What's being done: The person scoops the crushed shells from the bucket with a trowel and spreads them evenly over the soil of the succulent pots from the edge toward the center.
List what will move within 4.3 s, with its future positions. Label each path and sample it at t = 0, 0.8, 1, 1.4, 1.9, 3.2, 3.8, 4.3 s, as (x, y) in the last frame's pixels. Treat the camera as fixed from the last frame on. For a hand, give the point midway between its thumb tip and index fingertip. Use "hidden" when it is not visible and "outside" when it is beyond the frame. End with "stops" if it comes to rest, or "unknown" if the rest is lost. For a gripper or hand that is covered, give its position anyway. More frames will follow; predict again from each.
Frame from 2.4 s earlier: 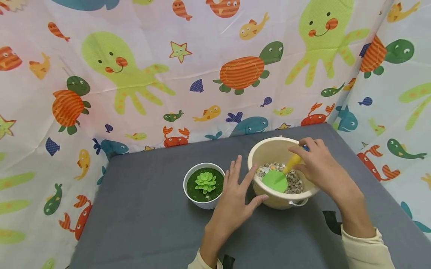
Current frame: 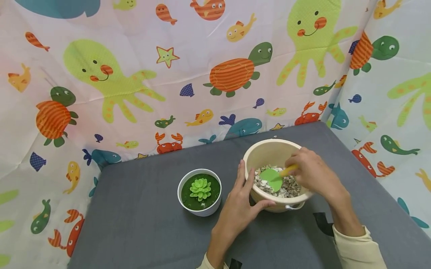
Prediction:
green trowel with yellow handle: (281, 174) (290, 170) (293, 169) (299, 168) (306, 167) (273, 166) (259, 170) (240, 178)
left hand: (265, 183) (264, 183) (264, 183) (264, 183) (263, 183) (225, 184) (214, 185) (199, 190)
right hand: (289, 170) (304, 165) (310, 163) (316, 163) (326, 162) (292, 158) (276, 161) (255, 167)

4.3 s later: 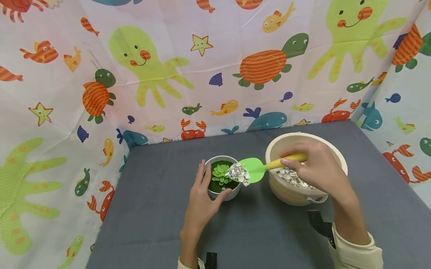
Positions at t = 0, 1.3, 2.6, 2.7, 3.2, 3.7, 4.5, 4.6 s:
green trowel with yellow handle: (265, 167) (235, 169) (225, 167) (224, 167) (228, 165) (229, 162) (294, 137) (315, 133)
left hand: (222, 175) (211, 175) (220, 182) (219, 182) (216, 186) (220, 182) (218, 188) (217, 188)
right hand: (282, 158) (244, 163) (233, 163) (233, 163) (236, 163) (239, 160) (315, 136) (335, 134)

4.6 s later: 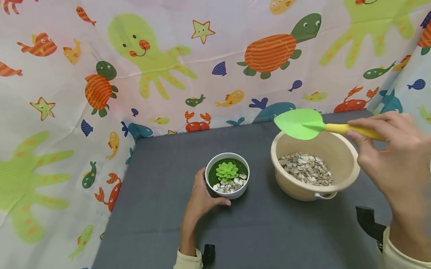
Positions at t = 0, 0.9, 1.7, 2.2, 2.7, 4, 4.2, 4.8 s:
green trowel with yellow handle: (325, 127) (325, 151) (320, 154) (319, 155) (312, 164) (336, 158) (340, 158) (340, 156)
left hand: (221, 182) (287, 166) (291, 168) (291, 168) (291, 170) (292, 169) (291, 169) (281, 167)
right hand: (348, 128) (331, 151) (326, 153) (323, 155) (320, 156) (356, 152) (362, 152) (366, 151)

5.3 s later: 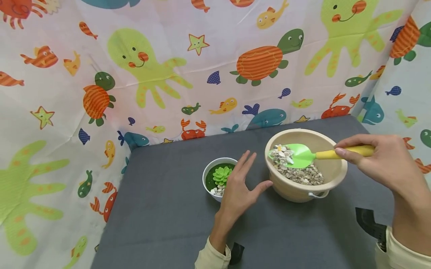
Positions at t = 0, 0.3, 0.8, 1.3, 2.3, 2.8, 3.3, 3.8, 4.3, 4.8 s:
green trowel with yellow handle: (315, 155) (307, 157) (297, 157) (286, 160) (256, 167) (243, 170) (232, 175) (226, 172) (223, 169) (220, 170)
left hand: (264, 167) (260, 166) (253, 165) (244, 166) (221, 170) (219, 177) (217, 178) (219, 179) (218, 180) (217, 183)
right hand: (336, 149) (328, 150) (318, 150) (305, 153) (271, 159) (255, 163) (240, 169) (234, 168) (231, 167) (231, 167)

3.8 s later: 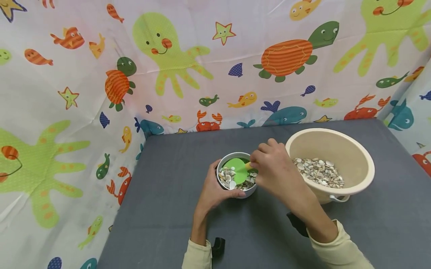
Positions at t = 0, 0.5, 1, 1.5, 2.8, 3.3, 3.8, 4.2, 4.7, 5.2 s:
green trowel with yellow handle: (245, 167) (242, 165) (240, 165) (241, 159) (345, 143) (362, 154) (354, 159) (346, 164) (336, 173) (331, 175)
left hand: (235, 174) (234, 175) (233, 178) (230, 175) (228, 187) (273, 170) (304, 170) stops
right hand: (254, 164) (251, 163) (251, 163) (251, 160) (368, 148) (370, 157) (358, 159) (350, 164) (339, 167) (341, 164)

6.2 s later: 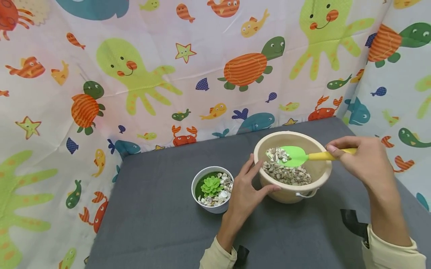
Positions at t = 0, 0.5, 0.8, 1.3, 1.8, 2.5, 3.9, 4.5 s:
green trowel with yellow handle: (308, 157) (304, 157) (295, 159) (282, 160) (270, 162) (256, 166) (217, 182) (212, 181)
left hand: (271, 172) (261, 167) (251, 168) (240, 169) (231, 170) (216, 175) (208, 187) (207, 189)
right hand: (328, 147) (325, 147) (316, 147) (301, 148) (287, 148) (270, 152) (224, 178) (217, 177)

